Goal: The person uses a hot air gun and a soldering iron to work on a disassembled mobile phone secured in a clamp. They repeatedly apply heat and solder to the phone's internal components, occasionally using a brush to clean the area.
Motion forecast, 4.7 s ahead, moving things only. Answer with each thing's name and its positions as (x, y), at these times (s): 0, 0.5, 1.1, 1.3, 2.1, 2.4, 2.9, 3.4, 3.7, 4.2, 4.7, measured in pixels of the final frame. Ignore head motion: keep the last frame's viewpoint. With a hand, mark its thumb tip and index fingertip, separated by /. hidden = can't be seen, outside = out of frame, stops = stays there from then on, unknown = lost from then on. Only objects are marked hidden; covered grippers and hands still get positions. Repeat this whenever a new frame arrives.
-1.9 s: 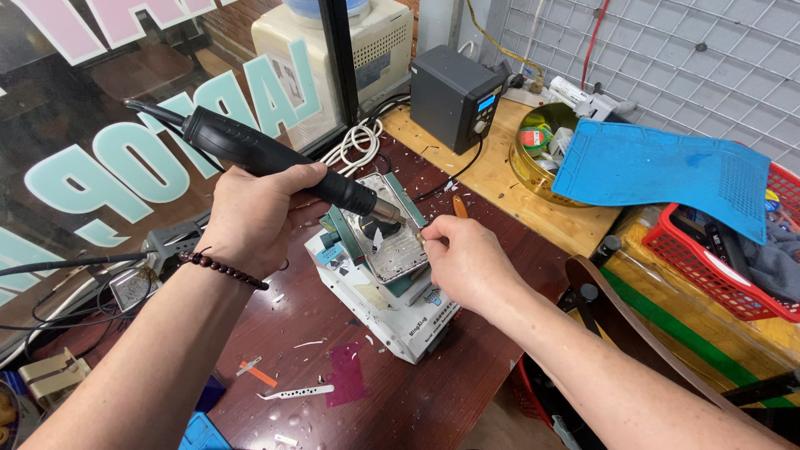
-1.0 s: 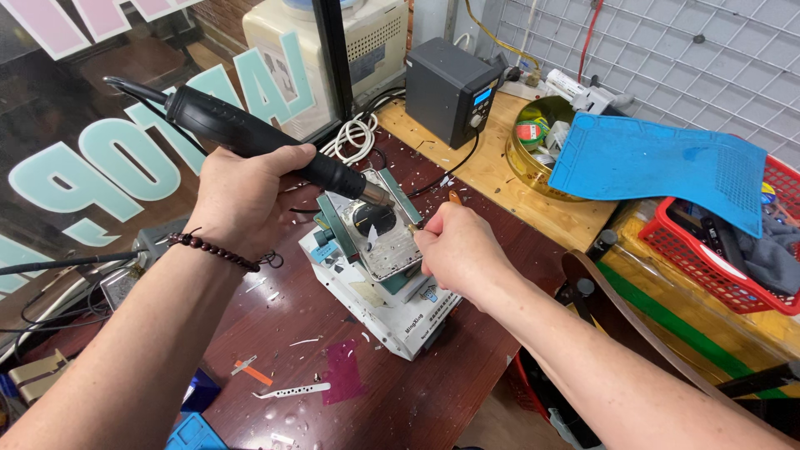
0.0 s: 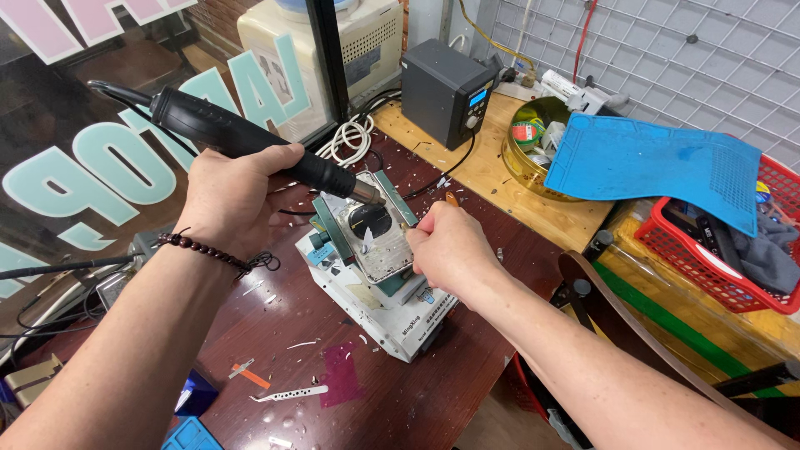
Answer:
black hot air gun: (252, 145) (243, 144) (233, 138) (231, 136) (239, 133) (239, 135) (230, 141) (181, 139) (173, 202) (207, 243) (215, 248)
thin metal scraping tool: (404, 226) (395, 215) (383, 198) (387, 201) (382, 198) (379, 194) (379, 189) (485, 179) (480, 208) (450, 189) (368, 99)
orange-handled paintbrush: (451, 200) (451, 200) (451, 200) (451, 200) (451, 200) (451, 200) (451, 200) (451, 200) (451, 200) (476, 159) (368, 110)
left hand: (293, 149)/(280, 147) (287, 149)/(275, 147) (274, 139)/(259, 139) (273, 132)/(258, 129) (280, 136)/(271, 138) (281, 131)/(266, 128) (270, 142)/(260, 144) (222, 140)/(209, 148) (208, 208)/(198, 199) (244, 251)/(228, 240) (251, 255)/(233, 245)
right hand: (407, 232)/(421, 242) (401, 218)/(409, 225) (389, 201)/(397, 207) (392, 206)/(402, 214) (387, 204)/(398, 210) (385, 201)/(393, 208) (386, 193)/(396, 202) (470, 193)/(476, 201) (469, 222)/(487, 218) (439, 210)/(453, 208) (347, 135)/(369, 129)

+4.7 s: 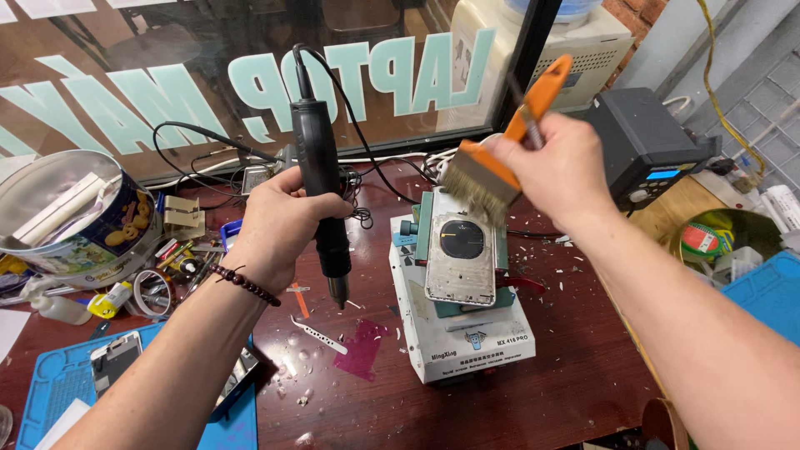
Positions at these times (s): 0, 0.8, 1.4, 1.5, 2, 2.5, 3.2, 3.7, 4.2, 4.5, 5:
black hot air gun: (322, 190) (310, 177) (319, 181) (320, 182) (320, 180) (323, 182) (319, 184) (289, 187) (273, 164) (293, 144) (336, 177)
thin metal scraping tool: (530, 125) (560, 128) (584, 108) (529, 139) (582, 112) (537, 159) (549, 147) (570, 270) (558, 219) (527, 230) (513, 225)
orange-handled paintbrush: (502, 150) (542, 140) (559, 139) (521, 169) (552, 140) (511, 195) (514, 182) (566, 297) (558, 312) stops
left hand: (345, 211)/(338, 195) (339, 199)/(328, 184) (348, 203)/(338, 186) (348, 206)/(338, 190) (348, 203)/(340, 187) (351, 204)/(340, 188) (346, 208)/(337, 191) (315, 203)/(310, 191) (298, 171)/(287, 168) (315, 129)/(312, 135) (364, 170)/(349, 165)
right hand: (488, 149)/(514, 154) (524, 135)/(537, 140) (543, 124)/(557, 126) (525, 146)/(542, 145) (533, 129)/(541, 135) (504, 176)/(516, 179) (521, 153)/(528, 160) (549, 286)/(562, 289) (561, 243)/(559, 235) (533, 245)/(524, 233) (539, 234)/(531, 227)

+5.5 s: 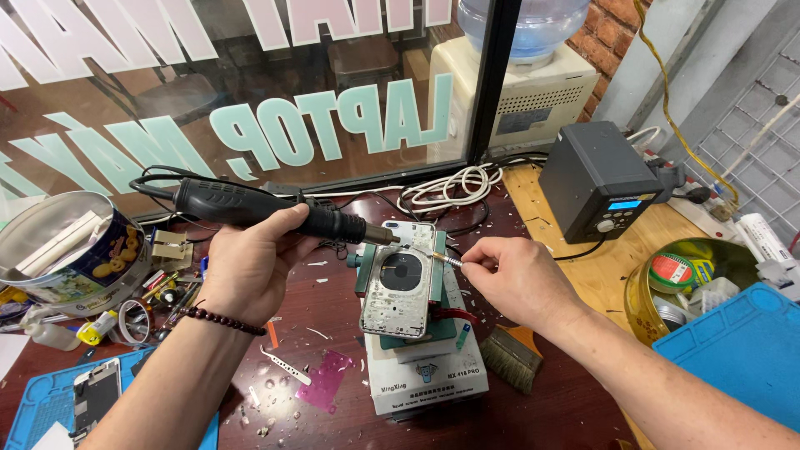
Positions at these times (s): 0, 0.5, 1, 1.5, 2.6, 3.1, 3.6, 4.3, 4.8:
black hot air gun: (274, 214) (280, 200) (289, 193) (290, 189) (291, 177) stops
thin metal scraping tool: (448, 259) (442, 257) (442, 261) (444, 250) (446, 241) (445, 236) (442, 230) stops
left hand: (297, 209)/(291, 204) (310, 200)/(303, 195) (322, 196)/(312, 188) (328, 194)/(321, 191) (325, 182)/(320, 182) (326, 180)/(316, 177) stops
right hand: (466, 268)/(468, 265) (462, 265)/(465, 264) (457, 267)/(460, 269) (459, 255)/(465, 255) (467, 243)/(468, 243) (462, 236)/(466, 234) (460, 227)/(460, 228) (455, 236)/(460, 234) (456, 222)/(457, 220)

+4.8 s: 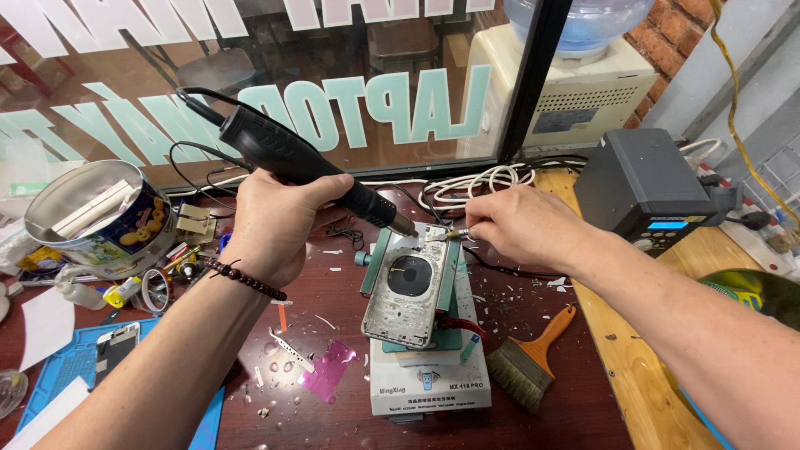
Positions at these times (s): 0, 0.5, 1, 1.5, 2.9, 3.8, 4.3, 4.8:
black hot air gun: (308, 169) (312, 168) (313, 165) (312, 155) (322, 159) (302, 168) (299, 167) (301, 181)
thin metal scraping tool: (458, 234) (461, 240) (461, 240) (461, 238) (456, 243) (467, 249) (461, 235) (462, 254)
left hand: (344, 180)/(328, 172) (348, 179)/(331, 169) (352, 175)/(336, 168) (351, 169)/(335, 161) (361, 172)/(345, 164) (342, 178)/(323, 168) (337, 178)/(321, 168) (339, 191)/(322, 181)
right hand: (475, 230)/(476, 227) (477, 242)/(482, 243) (477, 242)/(481, 247) (482, 237)/(485, 237) (472, 247)/(474, 251) (483, 256)/(480, 250) (475, 243)/(471, 239) (478, 258)/(475, 250)

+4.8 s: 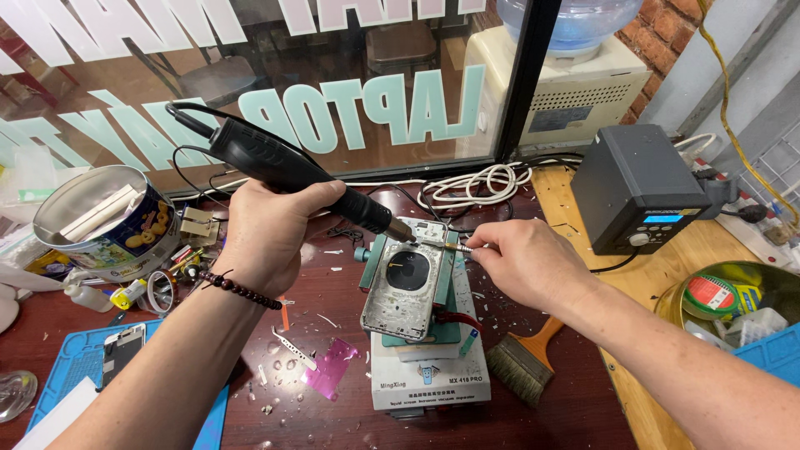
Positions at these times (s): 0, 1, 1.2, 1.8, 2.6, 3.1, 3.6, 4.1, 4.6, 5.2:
thin metal scraping tool: (459, 247) (464, 236) (461, 232) (460, 228) (461, 231) (459, 227) (451, 225) (447, 221) (447, 225) (449, 227)
right hand: (474, 251)/(471, 244) (481, 242)/(480, 238) (477, 235)/(474, 231) (478, 228)/(471, 222) (480, 230)/(472, 227) (475, 231)/(470, 226) (467, 223)/(465, 221) (461, 220)/(461, 216) (462, 220)/(460, 217) (465, 227)/(460, 225)

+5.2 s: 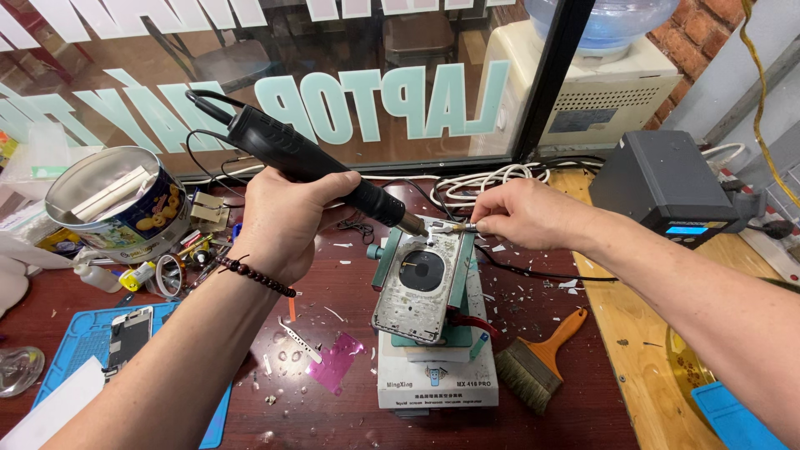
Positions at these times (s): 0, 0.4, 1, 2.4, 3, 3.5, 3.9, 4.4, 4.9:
black hot air gun: (316, 166) (319, 167) (318, 165) (301, 173) (312, 173) (316, 177) (314, 177) (230, 187) (264, 171)
thin metal scraping tool: (465, 228) (464, 228) (464, 228) (461, 247) (470, 232) (474, 237) (464, 236) (462, 248) (463, 240)
left hand: (351, 177)/(334, 170) (354, 179)/(338, 169) (353, 174)/(334, 164) (336, 182)/(322, 173) (346, 182)/(329, 173) (348, 184)/(334, 178) (345, 185)/(329, 176) (262, 194)/(254, 186) (293, 179)/(282, 169)
right hand: (482, 229)/(477, 226) (483, 229)/(478, 225) (482, 229)/(479, 228) (481, 241)/(477, 236) (493, 234)/(488, 230) (495, 238)/(490, 233) (480, 245)/(479, 241) stops

